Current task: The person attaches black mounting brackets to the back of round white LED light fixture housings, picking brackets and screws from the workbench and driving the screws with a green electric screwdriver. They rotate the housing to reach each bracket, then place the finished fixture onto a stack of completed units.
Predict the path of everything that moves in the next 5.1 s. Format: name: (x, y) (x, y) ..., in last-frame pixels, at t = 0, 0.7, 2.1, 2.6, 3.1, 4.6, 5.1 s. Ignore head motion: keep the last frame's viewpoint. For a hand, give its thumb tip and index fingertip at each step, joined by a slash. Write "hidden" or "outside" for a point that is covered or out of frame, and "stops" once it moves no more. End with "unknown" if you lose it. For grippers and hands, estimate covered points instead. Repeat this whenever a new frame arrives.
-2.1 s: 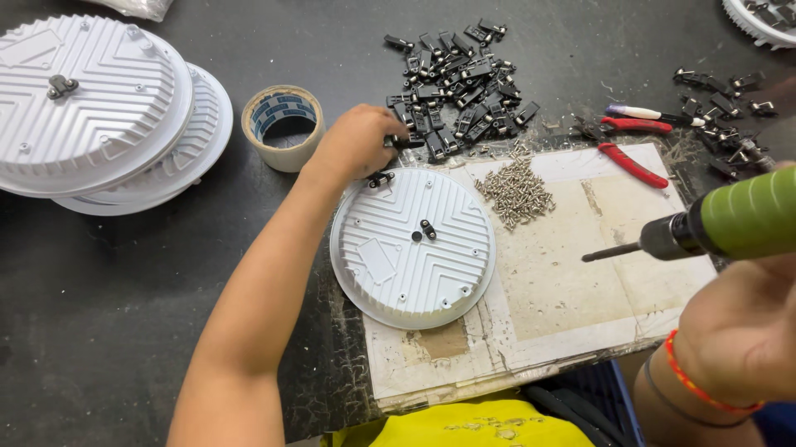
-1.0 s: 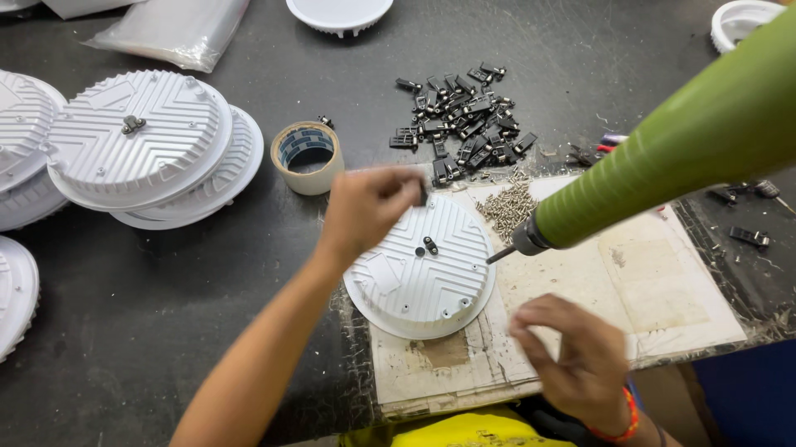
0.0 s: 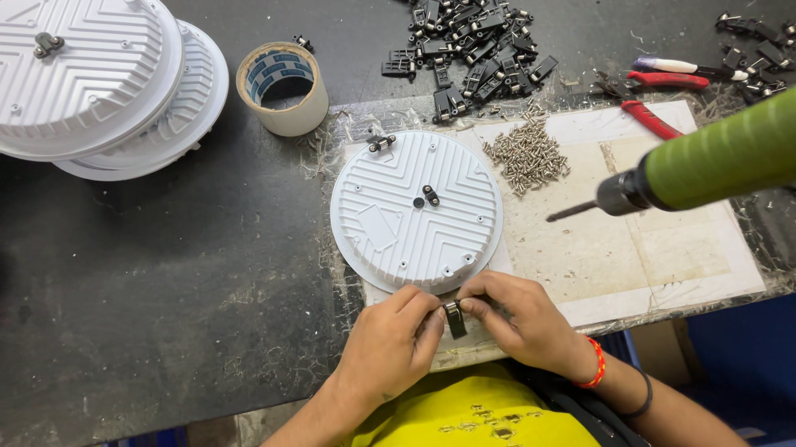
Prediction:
black mounting bracket with spring: (454, 317) (467, 304) (468, 273) (467, 274) (466, 274) (471, 276) (477, 266)
left hand: (441, 317)/(437, 309) (453, 313)/(452, 313) (445, 259)/(440, 242) (470, 246)/(470, 245) (455, 269)/(450, 264) (467, 279)/(452, 272) (460, 276)/(451, 268)
right hand: (469, 306)/(467, 297) (488, 305)/(482, 294) (459, 298)/(479, 285) (465, 313)/(467, 293) (533, 241)/(526, 228) (498, 273)/(496, 264) (497, 262)/(504, 250)

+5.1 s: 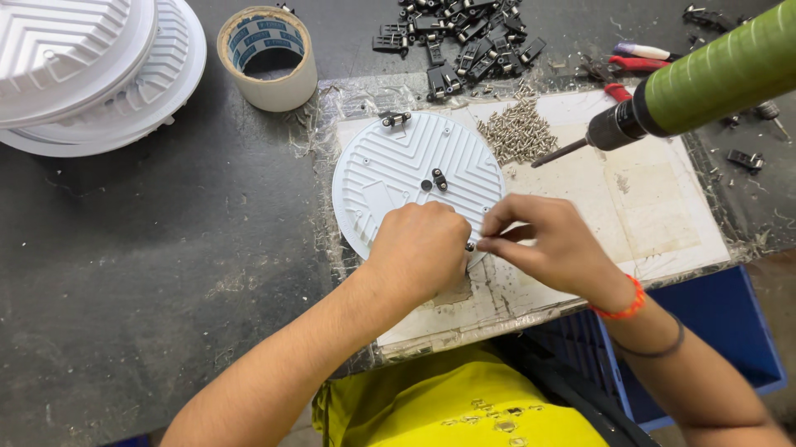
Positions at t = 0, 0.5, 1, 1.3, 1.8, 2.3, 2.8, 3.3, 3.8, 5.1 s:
green electric screwdriver: (703, 87) (678, 196) (646, 209) (657, 213) (658, 222) (664, 226) (674, 231) (674, 200) (776, 166) (776, 166)
small silver screw: (470, 246) (470, 246) (484, 242) (486, 241) (485, 247) (485, 246) (487, 246) (473, 245) stops
left hand: (453, 257)/(443, 249) (454, 259)/(450, 256) (460, 256)/(457, 256) (464, 255)/(461, 255) (465, 256)/(462, 255) (467, 256)/(463, 256) (477, 259)/(472, 261) (473, 273)/(462, 256) (448, 277)/(437, 228) (439, 274)/(446, 222)
right hand: (492, 241)/(498, 228) (679, 187)/(688, 166) (663, 206)/(676, 182) (677, 209)/(690, 181) (683, 215)/(698, 181) (689, 214)/(705, 176) (684, 213)/(707, 175) (700, 189)/(693, 162) (563, 152)/(553, 149) (474, 258)/(462, 251)

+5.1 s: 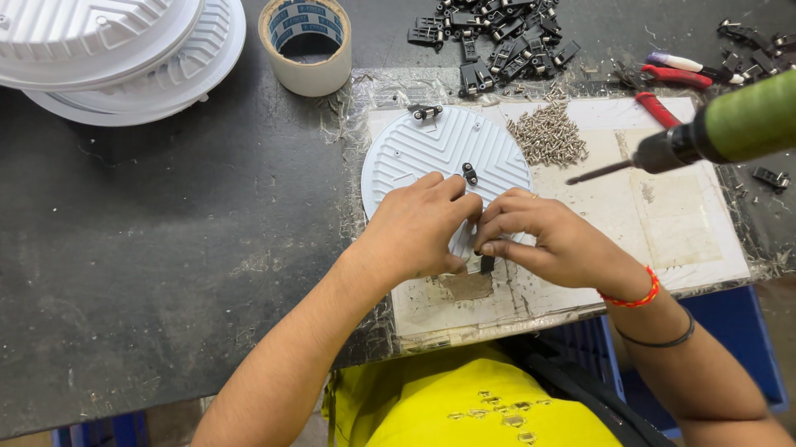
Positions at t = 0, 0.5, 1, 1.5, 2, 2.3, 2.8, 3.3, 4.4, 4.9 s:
round white light fixture housing: (446, 189) (446, 189) (446, 189) (446, 189) (446, 189) (446, 189) (446, 189) (446, 189) (444, 277) (477, 281)
green electric screwdriver: (744, 124) (744, 124) (709, 172) (677, 217) (667, 222) (668, 224) (677, 239) (672, 217) hidden (741, 106)
black mounting bracket with spring: (486, 260) (486, 260) (486, 260) (486, 260) (486, 260) (486, 260) (486, 260) (486, 260) (435, 355) (493, 328)
small silver screw: (497, 242) (497, 242) (497, 242) (497, 242) (497, 242) (497, 242) (497, 242) (497, 242) (447, 357) hidden
left hand: (455, 271)/(466, 219) (454, 272)/(465, 221) (460, 271)/(457, 229) (475, 269)/(456, 230) (475, 270)/(459, 232) (478, 270)/(461, 232) (479, 273)/(460, 239) (481, 276)/(469, 237) (417, 361)/(439, 337) (468, 328)/(473, 262)

